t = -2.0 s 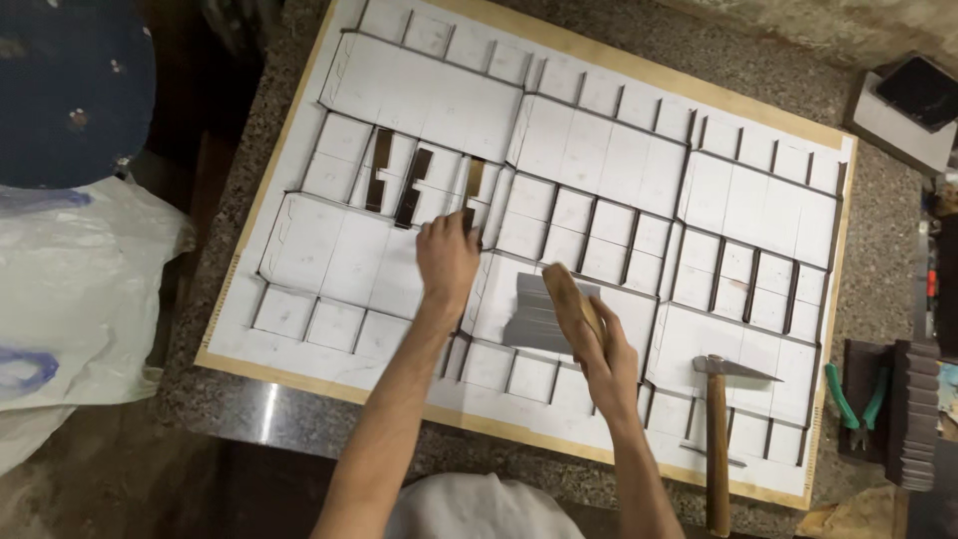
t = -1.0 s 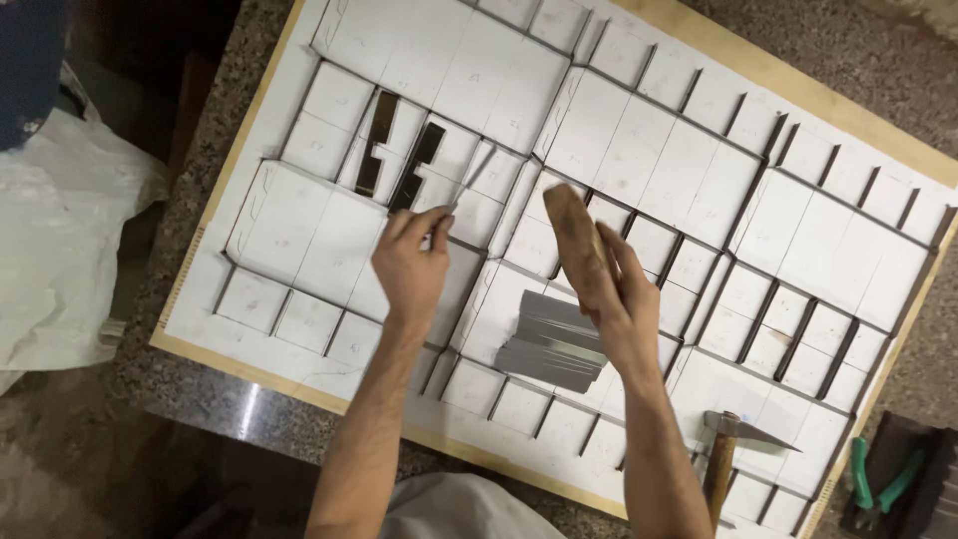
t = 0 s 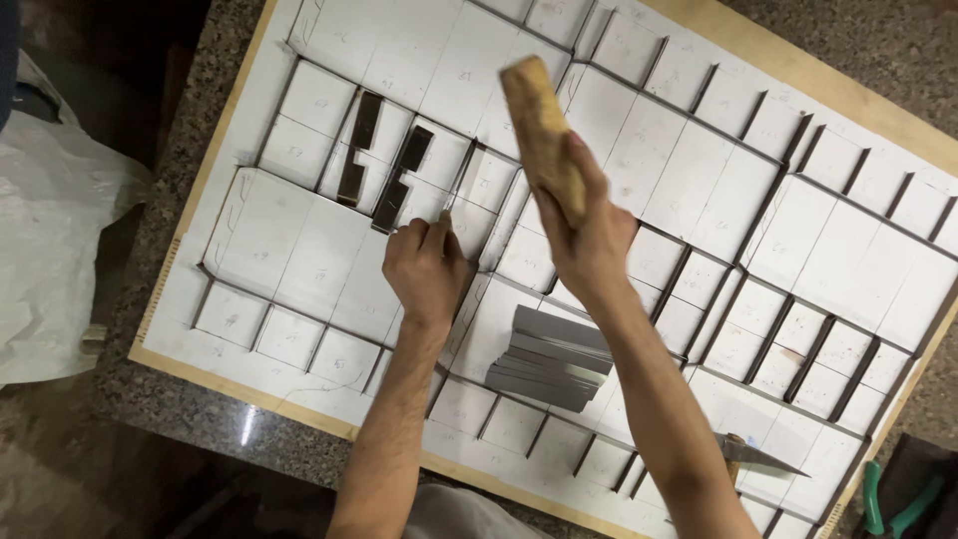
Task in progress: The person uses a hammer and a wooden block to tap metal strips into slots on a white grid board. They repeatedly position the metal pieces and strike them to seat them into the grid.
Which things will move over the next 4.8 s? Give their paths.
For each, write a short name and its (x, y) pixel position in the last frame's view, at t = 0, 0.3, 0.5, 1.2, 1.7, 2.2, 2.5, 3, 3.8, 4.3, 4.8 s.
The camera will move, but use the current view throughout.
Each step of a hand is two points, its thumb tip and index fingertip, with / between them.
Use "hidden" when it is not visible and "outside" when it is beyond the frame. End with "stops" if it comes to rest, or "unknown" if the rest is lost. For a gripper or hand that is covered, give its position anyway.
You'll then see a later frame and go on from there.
wooden block: (543, 138) (498, 126) (491, 135) (497, 126) (515, 106) (493, 133) (499, 102) (487, 158) (471, 173) (544, 168) (505, 170)
notched metal strip: (460, 178) (462, 184) (456, 183) (458, 180) (450, 189) (450, 186) (445, 180) (445, 198) (441, 212) (455, 208) (448, 220)
left hand: (446, 223)/(447, 228) (446, 227)/(448, 222) (443, 230)/(445, 223) (444, 226)/(445, 225) (448, 219)/(449, 215) (444, 220)/(445, 216) (445, 215)/(443, 210) (444, 222)/(444, 219) (444, 229)/(444, 219) (437, 243)/(445, 230) (442, 236)/(442, 229)
right hand: (537, 188)/(569, 136) (498, 164)/(510, 119) (501, 179)/(502, 132) (506, 180)/(511, 133) (510, 145)/(526, 90) (500, 174)/(503, 137) (510, 157)/(517, 105) (502, 203)/(496, 155) (483, 217)/(474, 173) (547, 201)/(558, 153) (512, 215)/(522, 168)

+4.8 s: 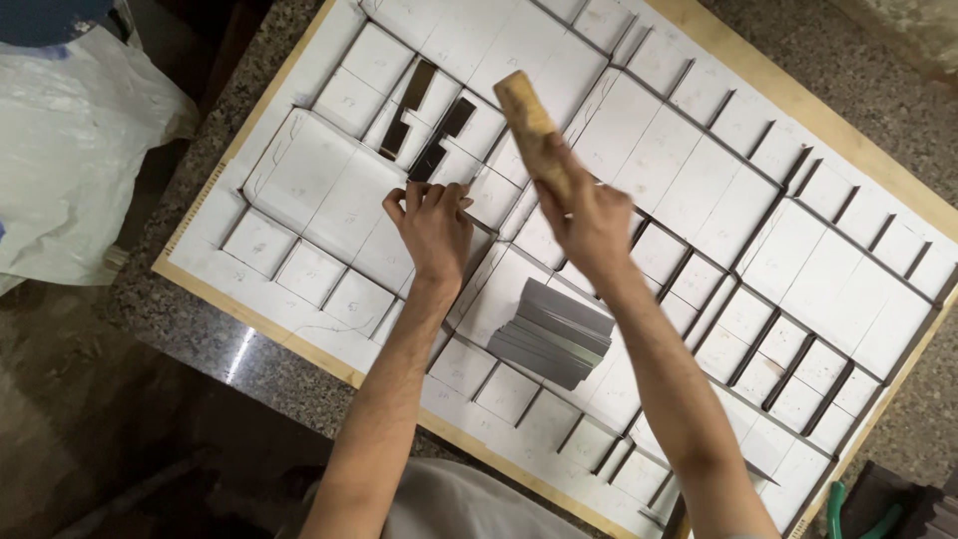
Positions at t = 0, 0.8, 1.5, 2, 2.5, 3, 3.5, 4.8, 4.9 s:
wooden block: (534, 135) (479, 183) (460, 184) (489, 198) (541, 165) (549, 162) (519, 188) (497, 250) (491, 244)
notched metal strip: (440, 139) (440, 139) (440, 139) (440, 139) (440, 139) (440, 139) (440, 139) (331, 61) (334, 61)
left hand: (462, 200)/(463, 192) (372, 222)/(371, 214) (283, 262)/(270, 248) (287, 265)/(273, 253) (284, 271)/(270, 259) (283, 269)/(267, 258) (277, 271)/(261, 261) (336, 107)/(331, 92) (334, 109)/(331, 94)
right hand: (533, 181)/(551, 132) (497, 228)/(496, 191) (486, 219)/(472, 180) (503, 238)/(497, 195) (519, 195)/(524, 150) (540, 175)/(561, 130) (516, 209)/(526, 165) (504, 278)/(517, 245) (502, 273)/(514, 242)

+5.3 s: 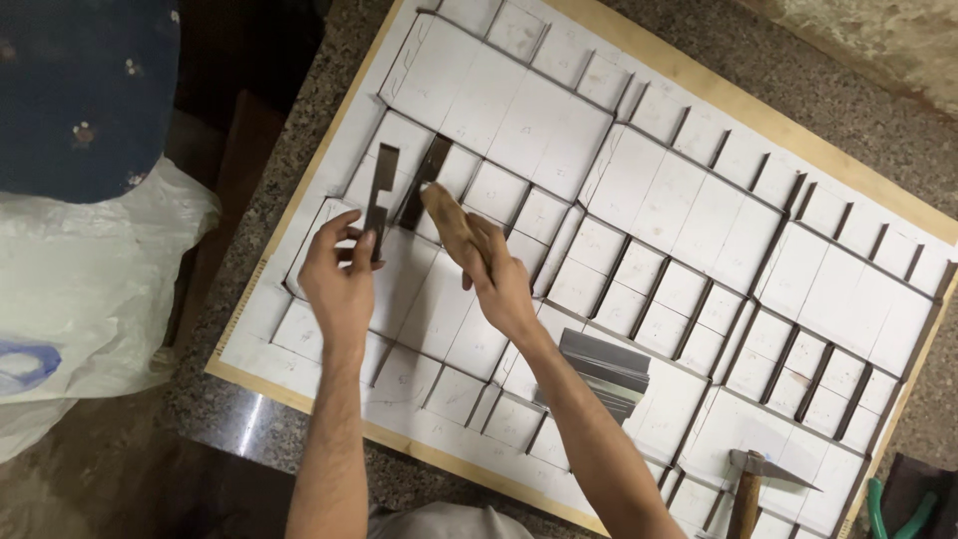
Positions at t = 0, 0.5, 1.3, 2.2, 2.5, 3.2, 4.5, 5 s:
wooden block: (455, 232) (557, 289) (572, 302) (576, 312) (571, 282) (529, 223) (510, 158) (558, 132)
notched metal strip: (379, 202) (435, 209) (500, 214) (470, 198) (461, 200) (461, 200) (461, 194) (460, 189)
left hand: (369, 237)/(358, 214) (433, 246)/(418, 225) (474, 226)/(482, 195) (450, 222)/(446, 201) (422, 215)/(418, 200) (394, 217)/(391, 201) (446, 232)/(453, 206) (452, 237)/(453, 216)
right hand: (469, 249)/(473, 219) (572, 301)/(574, 277) (594, 322)/(592, 297) (578, 327)/(577, 322) (579, 313)/(594, 286) (533, 232)/(549, 198) (518, 183)/(525, 138) (528, 173)/(527, 142)

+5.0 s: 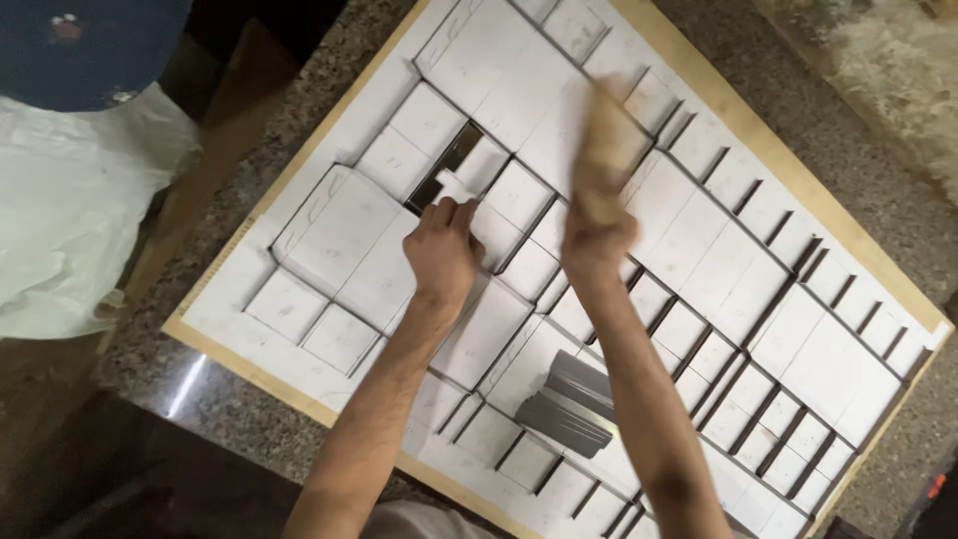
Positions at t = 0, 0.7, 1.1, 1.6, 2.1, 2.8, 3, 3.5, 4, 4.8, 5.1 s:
wooden block: (602, 153) (581, 145) (549, 169) (541, 192) (524, 194) (493, 205) (508, 211) (448, 219) (505, 200) (509, 175) (476, 239)
notched metal strip: (485, 192) (483, 199) (487, 197) (478, 201) (477, 210) (476, 206) (475, 208) (472, 195) stops
left hand: (460, 237)/(466, 215) (457, 238)/(470, 215) (467, 233)/(465, 206) (450, 228)/(451, 223) (457, 238)/(463, 244) (446, 251)/(455, 240) (452, 241)/(458, 236) (231, 280)/(209, 263) stops
right hand: (560, 189)/(567, 157) (573, 197)/(600, 157) (539, 210)/(556, 170) (549, 228)/(564, 181) (535, 238)/(551, 194) (514, 250)/(518, 212) (507, 256)/(521, 221) (478, 266)/(468, 235) (490, 243)/(487, 205) (520, 217)/(520, 166) (505, 270)/(496, 230)

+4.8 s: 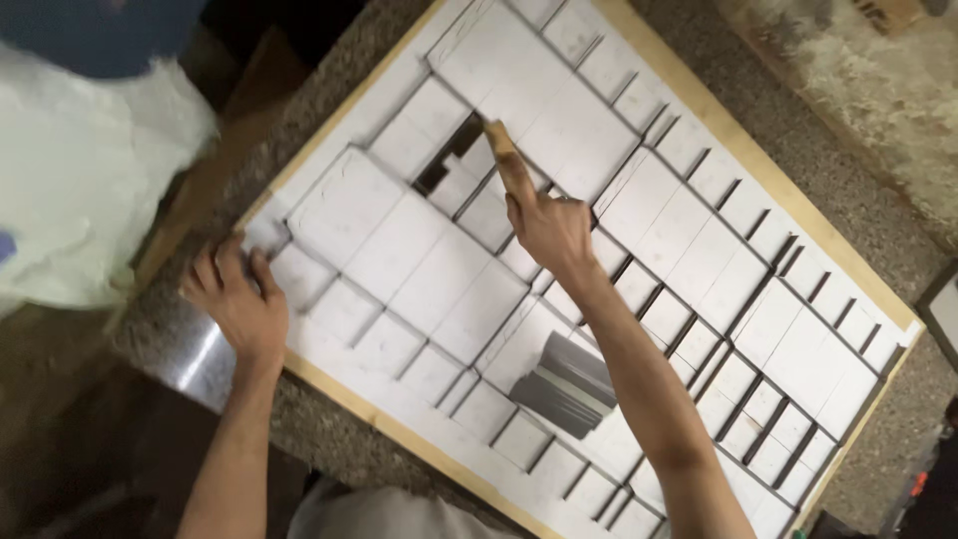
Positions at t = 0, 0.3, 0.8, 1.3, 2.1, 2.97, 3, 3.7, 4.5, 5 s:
wooden block: (512, 168) (481, 226) (554, 245) (558, 352) (506, 238) (518, 240) (518, 238) (516, 83) (480, 119) (480, 124)
left hand: (255, 259)/(239, 245) (253, 257)/(236, 243) (297, 262)/(289, 240) (424, 185)/(427, 177) (404, 179)/(401, 166) (428, 174)/(429, 166) (428, 174)/(429, 166) (423, 176)/(428, 167) (421, 180)/(422, 178) (418, 175)/(421, 178)
right hand: (521, 207)/(522, 158) (507, 256)/(499, 217) (551, 281)/(569, 246) (566, 381)/(577, 351) (506, 257)/(526, 226) (515, 261)/(537, 226) (516, 259)/(538, 223) (501, 131)/(524, 89) (492, 138)/(518, 95) (480, 152)/(489, 113)

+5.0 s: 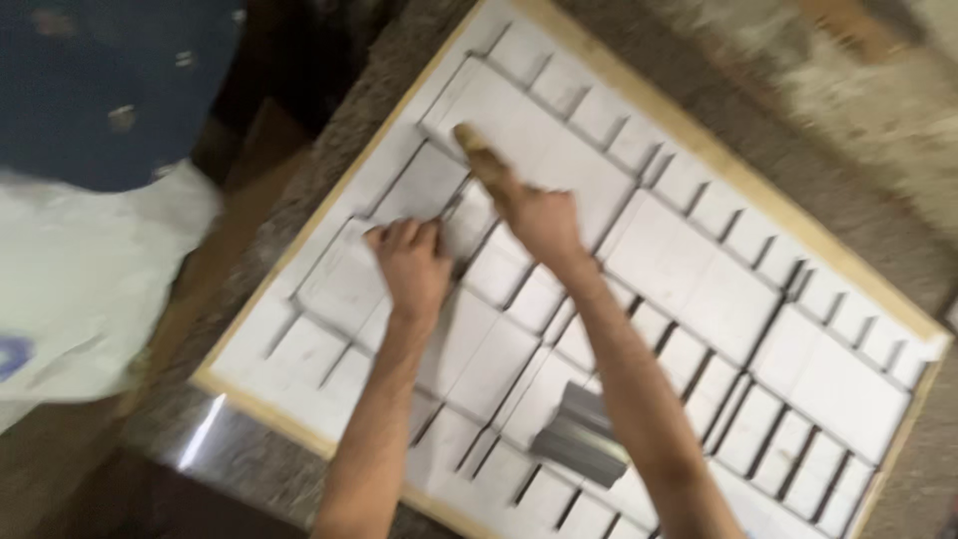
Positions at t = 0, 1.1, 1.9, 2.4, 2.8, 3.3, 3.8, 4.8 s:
wooden block: (489, 169) (488, 122) (492, 137) (465, 179) (474, 174) (485, 155) (493, 137) (490, 144)
right hand: (491, 195)/(497, 159) (505, 172)/(520, 130) (500, 173)/(507, 124) (482, 199)/(482, 158) (474, 195)/(467, 151) (492, 193)/(497, 141) (500, 192)/(516, 141) (483, 195)/(488, 154)

